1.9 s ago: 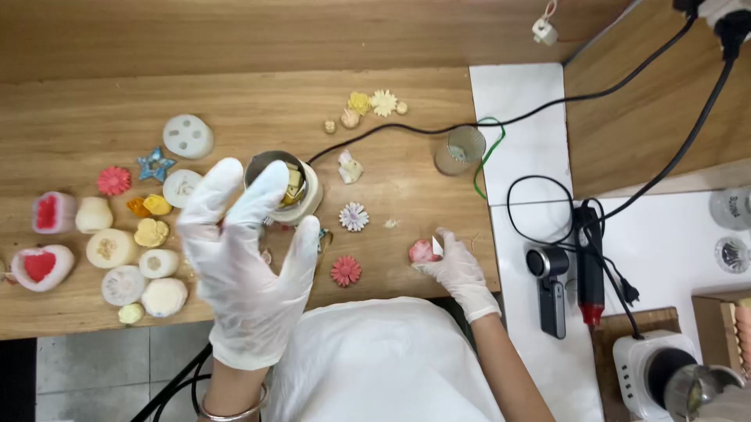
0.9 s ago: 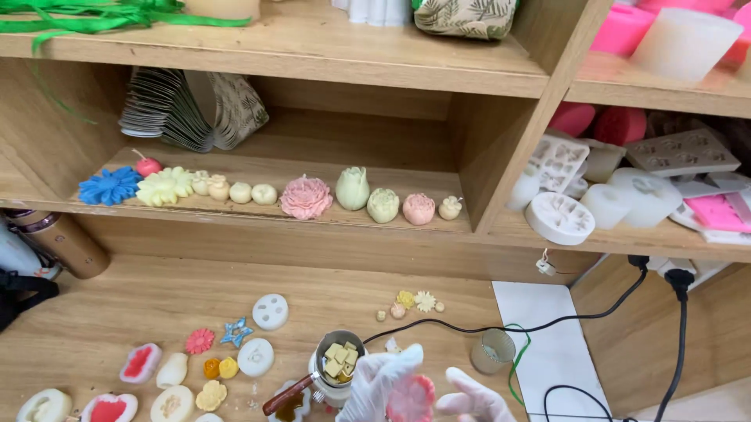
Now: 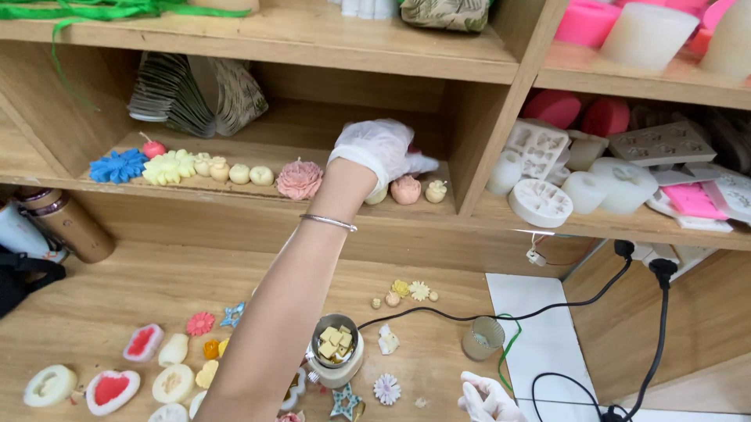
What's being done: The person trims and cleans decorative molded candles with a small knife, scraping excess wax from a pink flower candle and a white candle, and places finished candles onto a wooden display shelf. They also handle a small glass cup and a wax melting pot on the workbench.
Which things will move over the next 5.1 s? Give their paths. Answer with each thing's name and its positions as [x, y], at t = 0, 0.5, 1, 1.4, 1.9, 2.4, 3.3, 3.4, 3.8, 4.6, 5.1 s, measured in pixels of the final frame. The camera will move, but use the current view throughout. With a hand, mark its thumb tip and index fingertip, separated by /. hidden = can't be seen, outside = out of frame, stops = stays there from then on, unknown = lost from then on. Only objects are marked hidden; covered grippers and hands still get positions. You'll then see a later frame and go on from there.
pink daisy candle: outside outside outside outside outside [391, 419] [382, 406] stops
left hand: [431, 163]/[403, 154] outside/[387, 391] outside outside outside/[403, 393] [381, 403]/[401, 391] [376, 396]/[382, 374] [377, 396]/[382, 374] [381, 400]/[386, 380] stops
right hand: [469, 388]/[469, 381] outside outside outside outside outside/[451, 402] outside outside outside outside outside

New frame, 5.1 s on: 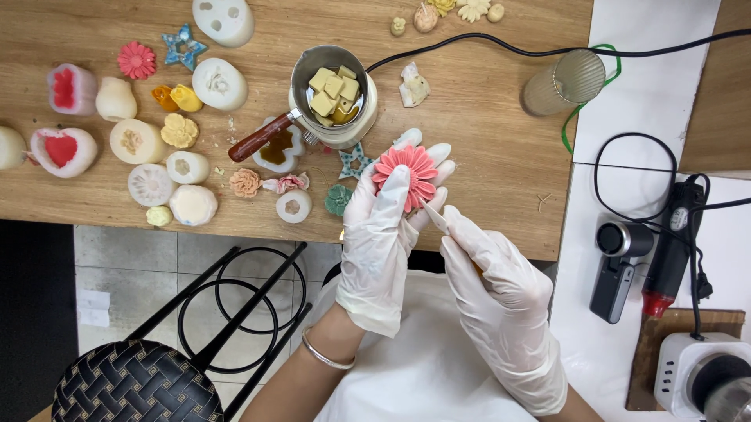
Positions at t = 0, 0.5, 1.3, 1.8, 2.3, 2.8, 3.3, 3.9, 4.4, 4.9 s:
right hand: [450, 244]/[452, 213] [447, 247]/[447, 214] [448, 250]/[450, 216] [448, 250]/[448, 220] [448, 251]/[450, 221] [442, 249]/[445, 221] [447, 251]/[451, 222] [446, 257]/[449, 230] [445, 255]/[447, 224] [450, 256]/[455, 226]

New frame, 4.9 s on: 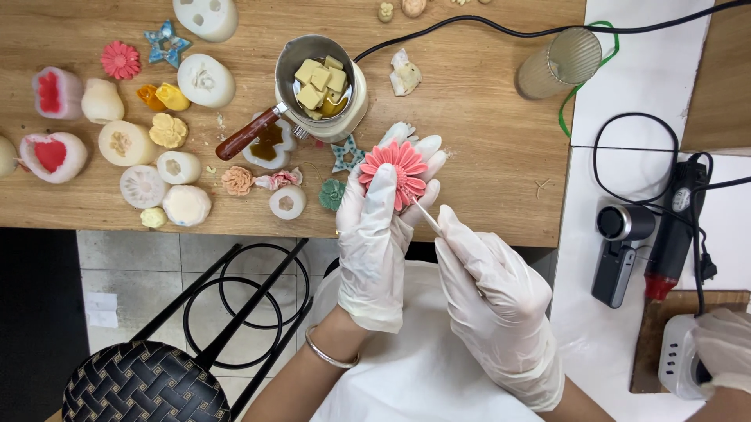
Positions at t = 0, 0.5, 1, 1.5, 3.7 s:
pink daisy candle: [393, 173] [394, 175] [404, 168] [427, 216] [135, 40]
small yellow-handled craft knife: [441, 232] [437, 228] [492, 204] [549, 203] [459, 199]
left hand: [384, 168]/[397, 131] [387, 169]/[400, 134] [408, 173]/[407, 133] [417, 219]/[441, 197] [151, 63]/outside
right hand: [444, 248]/[447, 218] [440, 245]/[442, 213] [488, 220]/[497, 192] [543, 211]/[551, 187] [447, 199]/[451, 192]

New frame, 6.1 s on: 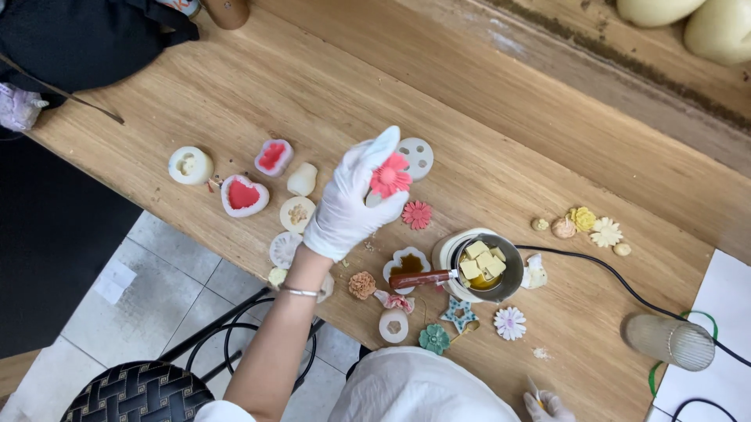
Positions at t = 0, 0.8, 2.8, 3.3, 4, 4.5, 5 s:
pink daisy candle: [390, 176] [584, 392] hidden outside stops
small yellow-handled craft knife: [539, 399] outside hidden hidden outside outside outside
left hand: [402, 196]/[394, 135] outside/[655, 385] unknown
right hand: [528, 393]/[533, 394] outside/[596, 399] unknown

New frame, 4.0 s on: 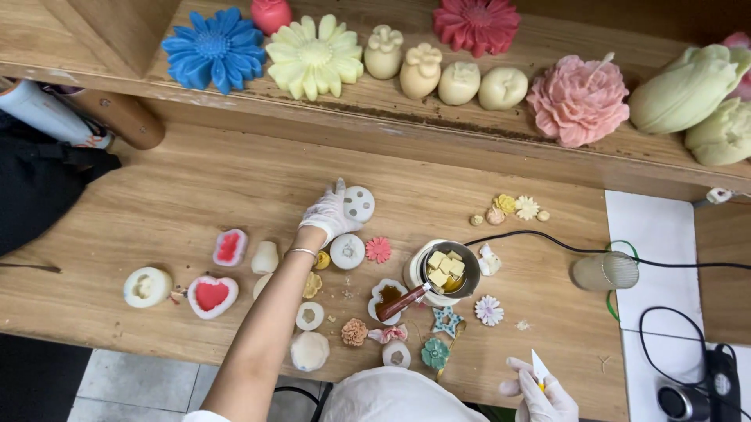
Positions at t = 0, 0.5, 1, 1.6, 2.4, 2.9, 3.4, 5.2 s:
blue star candle: [321, 209] [321, 209] [326, 211] [400, 257] outside outside hidden hidden
small yellow-handled craft knife: [542, 383] [538, 401] [539, 398] [521, 368] hidden hidden [579, 331] [613, 333]
left hand: [360, 230]/[339, 178] [319, 228]/[306, 215] [339, 223]/[306, 196] [420, 278]/[389, 223] [736, 207]/outside outside unknown
right hand: [524, 378]/[518, 367] [522, 394]/[517, 385] [523, 392]/[519, 379] [508, 367]/[504, 356] unknown

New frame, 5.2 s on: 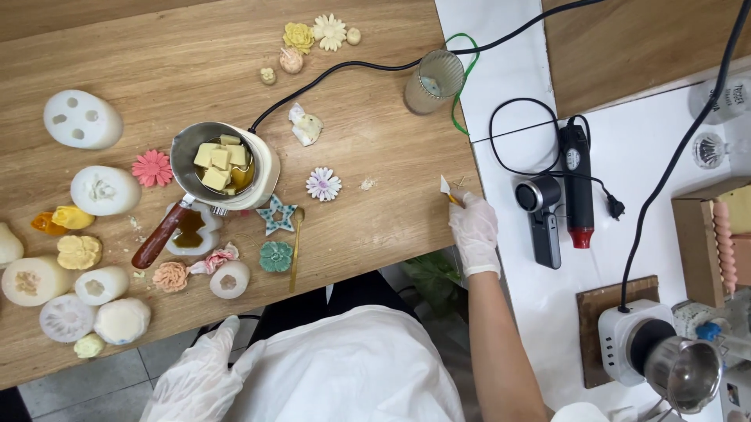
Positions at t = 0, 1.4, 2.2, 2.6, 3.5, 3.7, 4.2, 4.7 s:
white and purple daisy candle: [323, 184] [335, 238] [325, 285] [323, 253] [326, 255] [355, 227] [449, 168] [449, 169]
small yellow-handled craft knife: [452, 197] [338, 174] [342, 178] [366, 198] [362, 224] [391, 206] [476, 154] [361, 184]
left hand: [260, 396]/[236, 357] [335, 244]/[315, 209] [323, 298]/[318, 257] [303, 240]/[324, 243] [320, 301]/[263, 227] [301, 291]/[272, 265] [315, 300]/[295, 314] [309, 297]/[299, 298]
right hand: [449, 206]/[450, 193] [343, 173]/[339, 164] [344, 179]/[341, 168] [370, 200]/[368, 188] [341, 234]/[322, 226] [371, 211]/[358, 202] [460, 152]/[457, 153] [365, 182]/[359, 169]

